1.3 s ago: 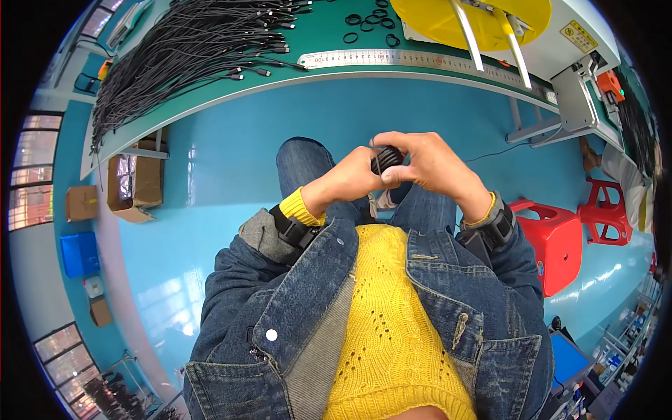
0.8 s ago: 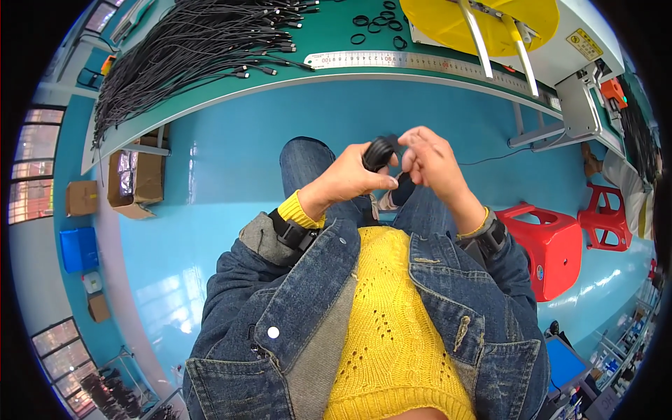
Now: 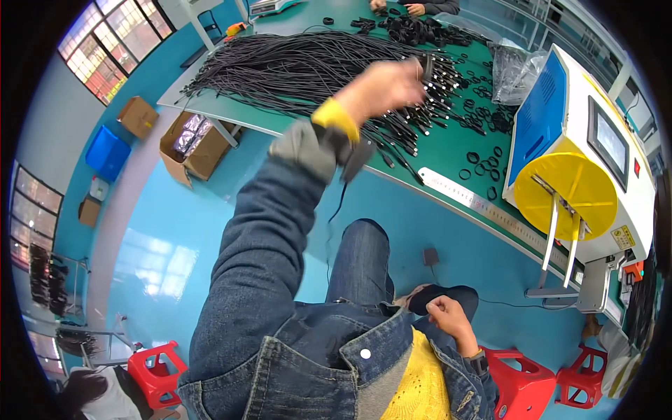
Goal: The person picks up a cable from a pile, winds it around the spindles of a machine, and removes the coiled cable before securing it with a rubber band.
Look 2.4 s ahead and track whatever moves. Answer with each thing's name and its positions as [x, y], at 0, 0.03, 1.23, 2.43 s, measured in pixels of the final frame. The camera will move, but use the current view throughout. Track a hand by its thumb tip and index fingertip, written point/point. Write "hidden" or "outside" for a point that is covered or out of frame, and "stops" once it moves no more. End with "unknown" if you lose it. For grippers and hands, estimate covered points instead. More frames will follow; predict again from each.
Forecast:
coiled black cable: [425, 69] [413, 39] hidden hidden
long black cable: hidden hidden [451, 254] [552, 206]
left hand: [412, 101]/[408, 103] [395, 53]/[398, 55] [442, 242]/[437, 243] [545, 210]/[549, 206]
right hand: [427, 303]/[428, 306] [426, 305]/[427, 308] [496, 300]/[518, 288] [556, 253]/[555, 254]

